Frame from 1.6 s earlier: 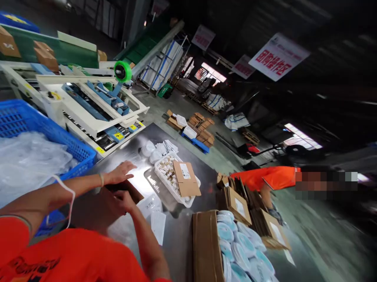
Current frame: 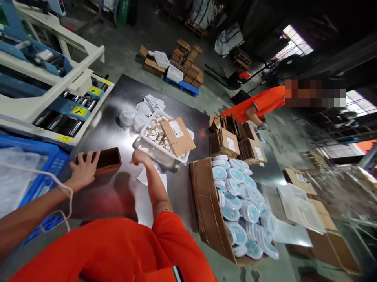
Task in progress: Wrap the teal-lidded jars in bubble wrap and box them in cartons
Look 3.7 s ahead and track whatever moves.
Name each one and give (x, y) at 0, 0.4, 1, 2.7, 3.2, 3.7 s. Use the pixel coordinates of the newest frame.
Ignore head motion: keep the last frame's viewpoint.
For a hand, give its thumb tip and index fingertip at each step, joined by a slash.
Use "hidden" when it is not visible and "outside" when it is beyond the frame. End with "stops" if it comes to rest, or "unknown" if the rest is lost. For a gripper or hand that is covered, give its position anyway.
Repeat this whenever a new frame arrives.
small brown carton: (101, 162) (106, 164) (110, 159) (124, 159) (126, 159) (119, 156)
bubble-wrapped jar: (127, 118) (127, 116) (121, 126) (125, 162) (130, 163) hidden
left hand: (93, 173)/(98, 151) (94, 174)/(103, 155) (107, 168)/(104, 149) (123, 167)/(127, 154) (124, 168)/(126, 165) (126, 166)/(125, 160)
right hand: (128, 145)/(131, 145) (129, 106)/(132, 105) (123, 134)/(124, 123) (127, 159)/(125, 157) (150, 133)/(147, 130) (130, 155)/(130, 155)

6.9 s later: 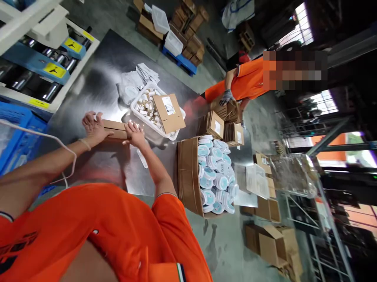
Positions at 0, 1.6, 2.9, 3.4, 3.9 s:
small brown carton with label: (169, 112) (168, 106) (118, 153) (123, 156) (120, 150)
left hand: (117, 130)/(104, 115) (84, 122)/(79, 106) (123, 137)/(116, 138) (129, 132)/(133, 124) (119, 148)/(116, 147)
right hand: (123, 140)/(124, 124) (161, 119)/(171, 114) (126, 160)/(114, 154) (117, 151)/(111, 151) (123, 144)/(117, 143)

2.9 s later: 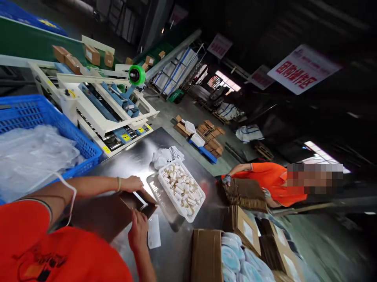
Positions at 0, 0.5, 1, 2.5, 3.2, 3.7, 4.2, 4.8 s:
small brown carton with label: (137, 204) (140, 209) (139, 202) (128, 178) (135, 182) (140, 185) stops
bubble-wrapped jar: (160, 159) (160, 159) (160, 159) hidden (138, 178) (138, 184) (135, 184) hidden
small white bottle with gold cap: hidden hidden hidden hidden hidden hidden (184, 189) (144, 197)
left hand: (143, 192)/(138, 190) (151, 189)/(156, 184) (135, 201)/(133, 198) (114, 186)/(127, 174) unknown
right hand: (135, 219)/(129, 205) (133, 203)/(128, 201) (141, 198)/(136, 195) unknown

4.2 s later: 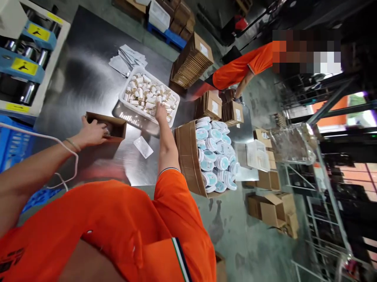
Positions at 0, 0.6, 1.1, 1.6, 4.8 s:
small brown carton with label: (106, 128) (109, 131) (116, 140) (111, 133) (109, 127)
small white bottle with gold cap: (159, 103) (122, 136) (122, 136) (122, 136) hidden
flat white sachet: (143, 146) (143, 146) (143, 146) (143, 146) (103, 127)
flat white sachet: (118, 65) (118, 65) (119, 60) (112, 66) (111, 75)
left hand: (108, 137)/(107, 134) (104, 138)/(105, 140) (110, 149)/(118, 145) (112, 144)/(113, 138) (97, 128)/(100, 127)
right hand: (159, 109)/(157, 105) (121, 105)/(118, 106) (121, 68)/(124, 61) (124, 81)/(122, 78) unknown

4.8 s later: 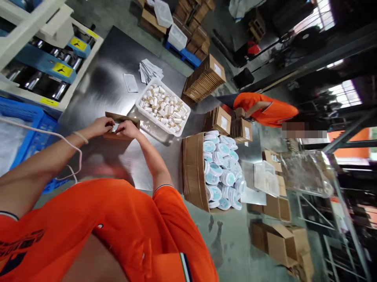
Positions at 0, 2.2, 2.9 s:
left hand: (111, 128)/(113, 127) (116, 128)/(113, 126) (115, 127)/(114, 114)

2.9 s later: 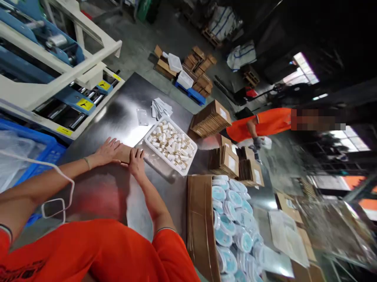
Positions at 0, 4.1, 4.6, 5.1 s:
large cardboard box of teal-lidded jars: (224, 227) (216, 251) (219, 267) (219, 267)
clear bubble wrap pouch: hidden hidden (129, 195) (136, 205)
right hand: (122, 162)/(131, 147) (185, 246)/(184, 247) unknown

